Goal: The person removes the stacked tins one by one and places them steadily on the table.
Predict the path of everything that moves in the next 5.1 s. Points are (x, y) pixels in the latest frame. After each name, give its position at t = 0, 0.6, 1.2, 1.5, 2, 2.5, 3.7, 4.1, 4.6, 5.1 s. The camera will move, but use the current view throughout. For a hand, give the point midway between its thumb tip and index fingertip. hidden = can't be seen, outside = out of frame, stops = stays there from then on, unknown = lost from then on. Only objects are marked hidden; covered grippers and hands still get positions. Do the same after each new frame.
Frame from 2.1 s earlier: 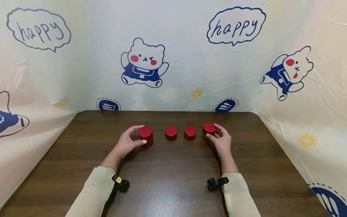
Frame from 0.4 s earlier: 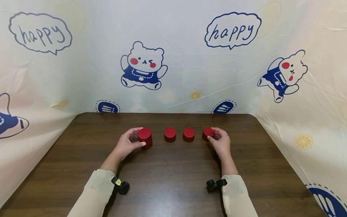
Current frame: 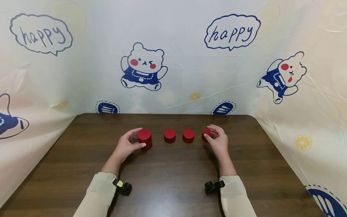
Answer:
right hand: (201, 131) (181, 129) (159, 133) (156, 134) (151, 134) (148, 135) (139, 137) (139, 138) (142, 138) (146, 137)

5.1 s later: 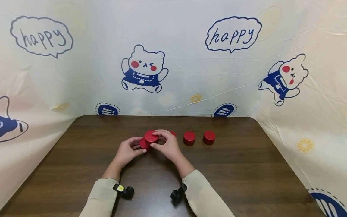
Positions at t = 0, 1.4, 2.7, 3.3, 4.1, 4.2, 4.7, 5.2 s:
round red tin: (151, 137) (164, 137) (176, 135) (182, 133) (191, 133) (192, 133) (199, 133) (205, 133)
right hand: (146, 139) (159, 139) (172, 137) (177, 135) (187, 135) (188, 135) (195, 135) (201, 136)

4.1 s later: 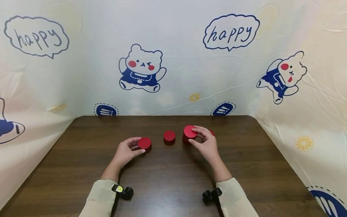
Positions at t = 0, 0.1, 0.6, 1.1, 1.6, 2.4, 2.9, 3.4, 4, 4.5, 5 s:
round red tin: (190, 133) (191, 133) (198, 133) (204, 132) (210, 133) (217, 131) (224, 131) (227, 133) (228, 136) stops
right hand: (186, 134) (187, 135) (194, 135) (200, 135) (205, 135) (213, 133) (220, 132) (223, 134) (224, 137) (223, 138) (223, 139)

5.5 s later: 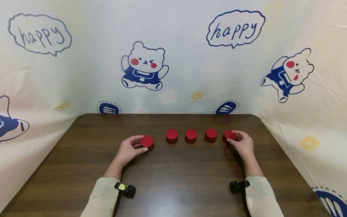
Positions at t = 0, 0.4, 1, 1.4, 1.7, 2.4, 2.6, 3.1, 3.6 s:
round red tin: (147, 143) (148, 143) (148, 143) (148, 142) (148, 141) (149, 137) stops

